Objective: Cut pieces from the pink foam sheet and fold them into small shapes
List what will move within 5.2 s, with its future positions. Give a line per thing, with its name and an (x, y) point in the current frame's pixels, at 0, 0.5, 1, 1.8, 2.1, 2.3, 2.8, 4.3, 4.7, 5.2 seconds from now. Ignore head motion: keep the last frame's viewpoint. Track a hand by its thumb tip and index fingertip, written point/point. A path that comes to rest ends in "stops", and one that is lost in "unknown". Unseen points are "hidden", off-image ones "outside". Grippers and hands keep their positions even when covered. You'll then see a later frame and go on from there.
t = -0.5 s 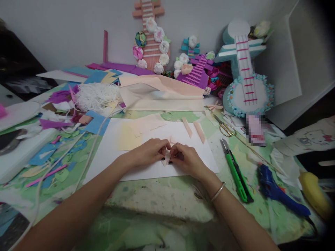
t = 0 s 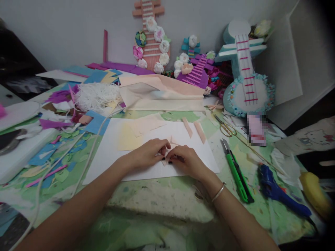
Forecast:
narrow pink foam strip: (167, 151) (166, 148) (212, 122) (165, 147) (163, 149) (163, 149) (163, 149) (163, 149) (163, 150) hidden
small flat pink foam piece: (165, 159) (167, 155) (162, 155) (162, 155) (162, 155) (162, 155) (162, 155) (162, 155) (158, 156) (157, 158)
left hand: (163, 155)/(169, 153) (161, 167)/(167, 162) (159, 171)/(166, 161) (159, 172)/(164, 160) (158, 173)/(163, 160) (158, 174)/(162, 160) (158, 173)/(164, 159) (159, 173)/(161, 156) (158, 173)/(162, 156) (157, 170)/(158, 153)
right hand: (171, 159)/(167, 161) (171, 159)/(166, 161) (200, 140)/(206, 126) (173, 159)/(162, 158) (174, 160)/(164, 159) (173, 161)/(165, 160) (173, 161)/(165, 161) (171, 163)/(163, 164) (171, 163)/(161, 161) (167, 164)/(161, 163)

